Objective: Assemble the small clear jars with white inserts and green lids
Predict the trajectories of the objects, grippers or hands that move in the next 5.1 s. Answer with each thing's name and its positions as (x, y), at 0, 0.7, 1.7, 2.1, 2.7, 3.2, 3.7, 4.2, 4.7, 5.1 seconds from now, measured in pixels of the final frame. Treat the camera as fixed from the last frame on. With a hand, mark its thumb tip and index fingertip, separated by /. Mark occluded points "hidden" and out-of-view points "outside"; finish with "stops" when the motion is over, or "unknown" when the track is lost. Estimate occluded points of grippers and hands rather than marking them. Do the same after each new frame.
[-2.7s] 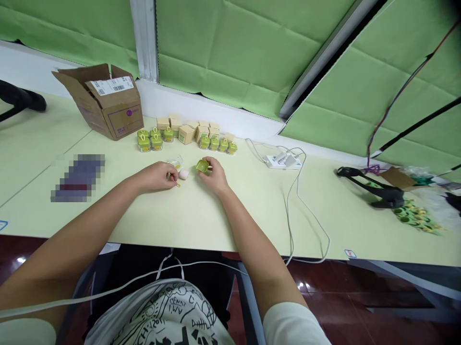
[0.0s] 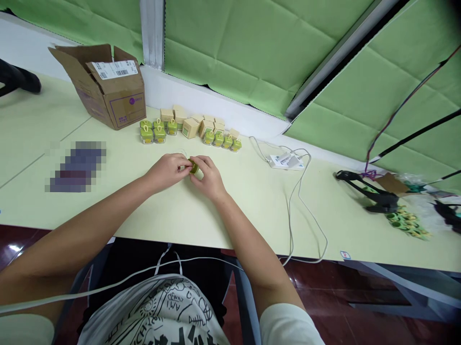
green jar lid: (194, 168) (193, 169) (192, 168) (193, 165) (191, 167) (189, 167) (193, 164) (193, 161) (182, 150) (180, 151)
white insert: hidden hidden hidden hidden hidden hidden hidden hidden (187, 171) (195, 163)
left hand: (190, 168)/(192, 174) (193, 166)/(194, 169) (193, 166)/(194, 168) (191, 163)/(189, 154) (191, 167)/(189, 160) (190, 167)/(188, 160) (190, 164)/(192, 157) (193, 171)/(197, 154) (188, 159)/(183, 144) (184, 159)/(182, 144)
right hand: (193, 173)/(187, 158) (191, 172)/(187, 157) (190, 173)/(187, 157) (193, 171)/(189, 156) (191, 173)/(185, 158) (190, 173)/(183, 158) (192, 171)/(190, 155) (190, 170)/(196, 151) (184, 174)/(189, 161) (191, 167)/(194, 160)

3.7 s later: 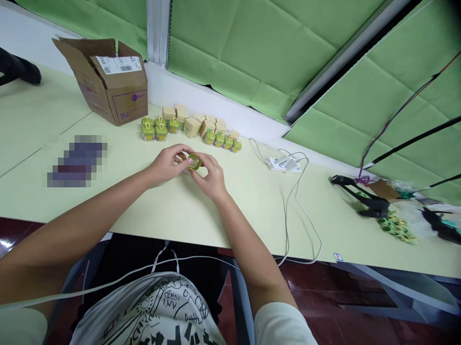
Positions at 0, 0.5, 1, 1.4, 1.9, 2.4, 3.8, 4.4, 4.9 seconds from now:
green jar lid: (194, 162) (194, 159) (184, 148) (181, 149) (185, 154) (186, 159) (187, 162) stops
white insert: hidden hidden (187, 169) (196, 162) (199, 161) (200, 159) (196, 162) stops
left hand: (191, 162)/(193, 155) (194, 169)/(199, 152) (189, 157)/(185, 142) (186, 157)/(184, 142) (189, 162)/(188, 149) (190, 167)/(192, 155) (194, 168)/(194, 158) stops
right hand: (192, 169)/(191, 153) (191, 168)/(198, 150) (185, 172)/(190, 159) (192, 165)/(195, 159) (195, 163)/(200, 157) (198, 161)/(203, 155) (195, 164)/(196, 157) (193, 166)/(194, 158) (193, 166)/(195, 162)

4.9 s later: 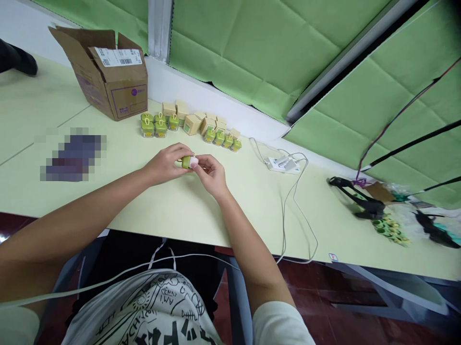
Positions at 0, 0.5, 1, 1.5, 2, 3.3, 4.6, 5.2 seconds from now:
green jar lid: (187, 163) (188, 159) (193, 152) (191, 152) (191, 153) (195, 157) (196, 161) (197, 161)
small yellow loop handle: (179, 163) (179, 160) (185, 151) (182, 151) (183, 152) hidden hidden hidden
left hand: (194, 168)/(194, 158) (195, 167)/(195, 154) (198, 159)/(196, 149) (198, 157)/(196, 157) (198, 158)/(197, 157) (200, 165)/(194, 152) (192, 155)/(187, 147) (187, 152)/(185, 144)

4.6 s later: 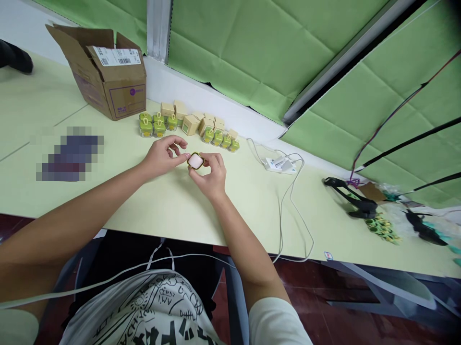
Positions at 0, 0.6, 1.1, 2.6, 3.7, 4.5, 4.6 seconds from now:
small clear jar: hidden hidden (176, 153) (187, 162) (185, 164) (192, 166) (193, 166)
left hand: (191, 156)/(186, 147) (186, 152)/(184, 145) (181, 161)/(179, 144) (187, 170)/(198, 157) (189, 168)/(199, 157) (196, 166)/(195, 154) (195, 164)/(195, 154)
right hand: (192, 166)/(197, 156) (195, 166)/(199, 156) (195, 162)/(202, 155) (192, 162)/(194, 159) (200, 154)/(192, 153) (197, 158)/(197, 157) (196, 160)/(197, 157)

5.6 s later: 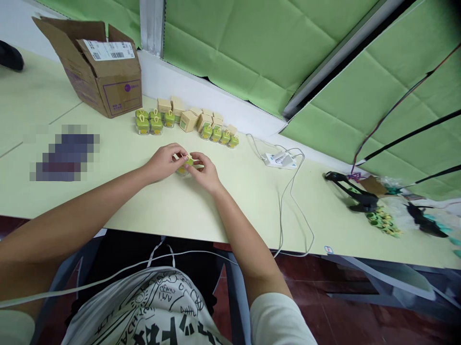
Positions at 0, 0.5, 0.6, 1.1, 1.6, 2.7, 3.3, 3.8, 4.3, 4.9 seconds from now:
green jar lid: (188, 163) (185, 165) (184, 164) (207, 146) (206, 133) stops
small clear jar: (183, 170) (184, 171) (183, 170) (206, 151) (205, 140) stops
green jar lid with loop: (143, 124) (143, 124) (143, 124) (143, 124) (143, 124) (143, 124) (142, 124) (147, 129) (185, 161) (188, 159)
small clear jar: (143, 130) (143, 130) (143, 130) (143, 130) (143, 130) (143, 130) (143, 132) (148, 136) (181, 165) (182, 161)
left hand: (188, 159)/(188, 160) (189, 155)/(188, 160) (187, 152)/(186, 157) (185, 155)/(184, 159) (185, 156)/(184, 162) (181, 154)/(180, 159) (150, 135)/(141, 121) (155, 137)/(144, 123) (190, 172)/(189, 154) (189, 170)/(187, 154)
right hand: (183, 164)/(189, 156) (187, 161)/(188, 161) (187, 162)/(186, 162) (208, 143)/(208, 144) (211, 133)/(209, 133) unknown

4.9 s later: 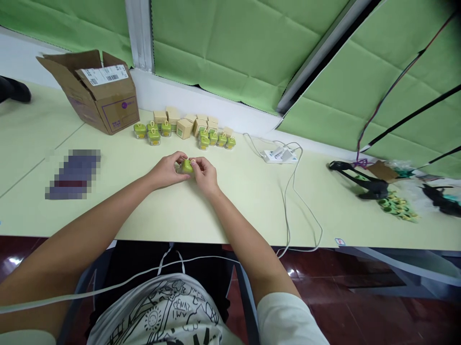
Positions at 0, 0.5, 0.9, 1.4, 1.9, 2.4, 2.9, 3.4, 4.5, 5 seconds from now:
green jar lid with loop: (187, 166) (205, 160) (197, 162) (192, 161) (193, 164) (191, 165) (180, 167) (195, 161) (201, 161) (199, 162)
small clear jar: (182, 169) (169, 157) hidden hidden hidden hidden hidden hidden hidden hidden
white insert: hidden (199, 160) (191, 162) (186, 162) (186, 165) (185, 165) (185, 163) (189, 161) (182, 169) (182, 169)
left hand: (189, 177)/(187, 161) (175, 161)/(171, 146) (194, 170)/(191, 155) (185, 166)/(190, 159) (189, 169)/(193, 162) (187, 167)/(190, 164) (187, 167)/(191, 162) (190, 167)/(190, 159) (183, 173)/(185, 168) (189, 170)/(190, 155)
right hand: (192, 159)/(191, 162) (206, 158)/(206, 158) (197, 160)/(199, 160) (193, 165)/(192, 157) (189, 165)/(190, 159) (188, 165)/(188, 160) (188, 164)/(189, 160) (193, 158)/(194, 159) (201, 156)/(203, 158) (202, 158)/(198, 159)

